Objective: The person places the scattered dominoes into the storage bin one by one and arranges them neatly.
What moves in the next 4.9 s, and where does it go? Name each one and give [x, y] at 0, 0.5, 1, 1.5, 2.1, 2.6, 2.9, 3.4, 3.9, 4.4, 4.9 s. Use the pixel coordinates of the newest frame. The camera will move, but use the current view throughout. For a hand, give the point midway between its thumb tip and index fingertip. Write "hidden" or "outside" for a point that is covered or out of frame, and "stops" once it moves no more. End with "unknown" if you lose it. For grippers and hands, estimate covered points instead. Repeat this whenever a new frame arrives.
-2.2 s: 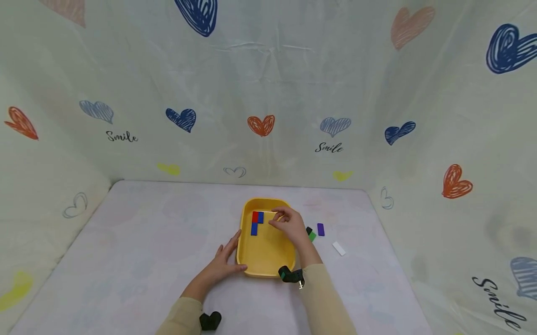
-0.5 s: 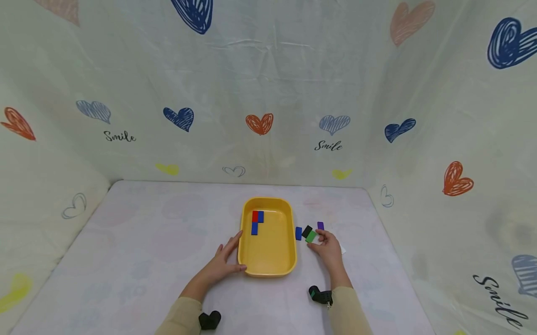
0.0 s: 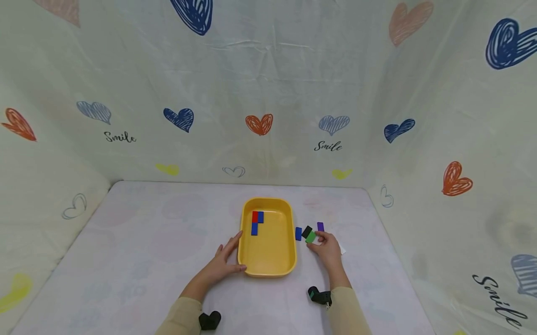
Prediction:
green domino: [310, 237] [311, 236] [306, 225] [285, 220] [265, 221] [261, 221] [260, 226] stops
right hand: [310, 241] [311, 238] [305, 228] [283, 221] [262, 224] [260, 224] [259, 228] [258, 231] stops

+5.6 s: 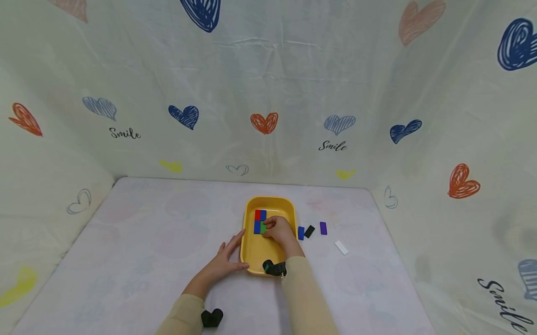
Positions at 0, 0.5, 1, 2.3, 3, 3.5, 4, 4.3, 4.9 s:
black domino: [310, 231] [310, 231] [310, 231] [310, 231] [310, 231] [313, 231] [314, 225] [305, 224] [280, 228]
right hand: [260, 231] [259, 231] [266, 221] [308, 234] [309, 235] [311, 234] [313, 229] [305, 227] [278, 229]

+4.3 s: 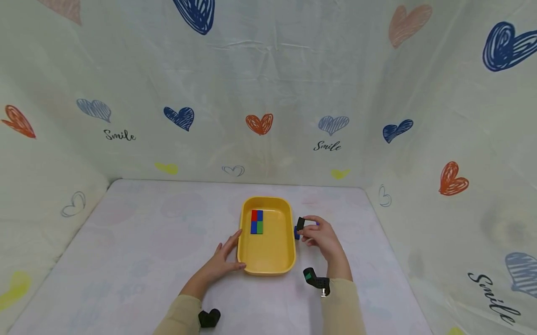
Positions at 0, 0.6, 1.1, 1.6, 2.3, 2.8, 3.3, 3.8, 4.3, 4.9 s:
black domino: [300, 223] [276, 227] [260, 231] [254, 230] [254, 237] [253, 240] stops
right hand: [301, 226] [274, 229] [259, 232] [253, 232] [251, 240] [250, 244] [249, 245] [251, 239] [252, 247] [247, 247]

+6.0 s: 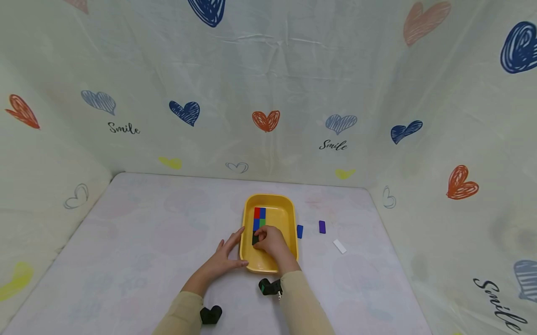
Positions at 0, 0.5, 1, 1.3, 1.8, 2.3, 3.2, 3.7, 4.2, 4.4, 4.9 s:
blue domino: [300, 232] [300, 232] [300, 232] [300, 232] [300, 232] [300, 232] [300, 231] [300, 231] [302, 227] [305, 225] [308, 219]
right hand: [250, 243] [250, 243] [252, 238] [265, 224] [290, 223] [301, 230] [298, 233] [298, 234] [300, 230] [303, 228] [307, 222]

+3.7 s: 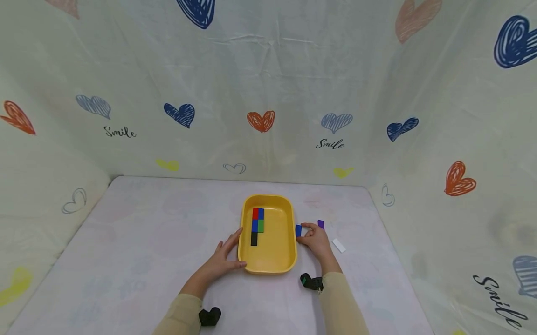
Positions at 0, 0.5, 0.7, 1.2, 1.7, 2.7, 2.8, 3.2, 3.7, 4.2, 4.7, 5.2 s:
blue domino: [298, 231] [300, 227] [302, 225] [305, 219] [284, 230] [261, 241] stops
right hand: [297, 234] [299, 230] [301, 228] [305, 221] [283, 232] [259, 243] stops

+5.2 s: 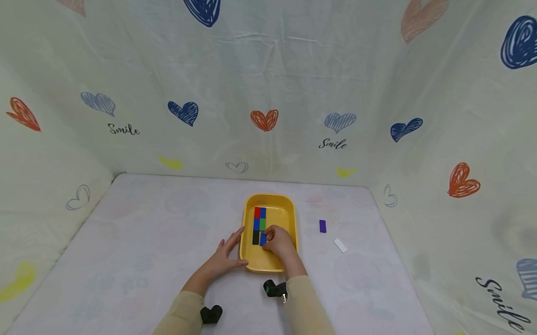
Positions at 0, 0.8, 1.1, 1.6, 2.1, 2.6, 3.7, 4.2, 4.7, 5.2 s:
right hand: [260, 244] [260, 244] [259, 244] [259, 243] [259, 243] [259, 243] [301, 229] [327, 241] [338, 249] [341, 250]

